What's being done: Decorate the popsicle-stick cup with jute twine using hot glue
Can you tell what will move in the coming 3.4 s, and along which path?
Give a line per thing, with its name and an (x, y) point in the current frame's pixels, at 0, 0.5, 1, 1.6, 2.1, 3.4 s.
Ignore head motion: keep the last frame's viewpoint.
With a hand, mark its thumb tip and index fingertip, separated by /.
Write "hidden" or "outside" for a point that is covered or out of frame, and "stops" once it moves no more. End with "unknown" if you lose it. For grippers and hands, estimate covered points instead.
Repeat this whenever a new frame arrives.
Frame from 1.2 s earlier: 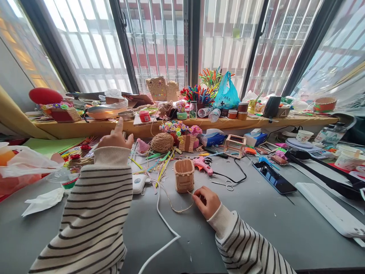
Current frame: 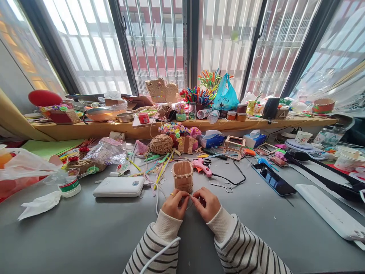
right hand: (193, 198)/(193, 202) (193, 198)/(193, 201) (193, 200)/(189, 196) (194, 199)/(190, 196) (192, 201)/(190, 197) (194, 197)/(193, 200)

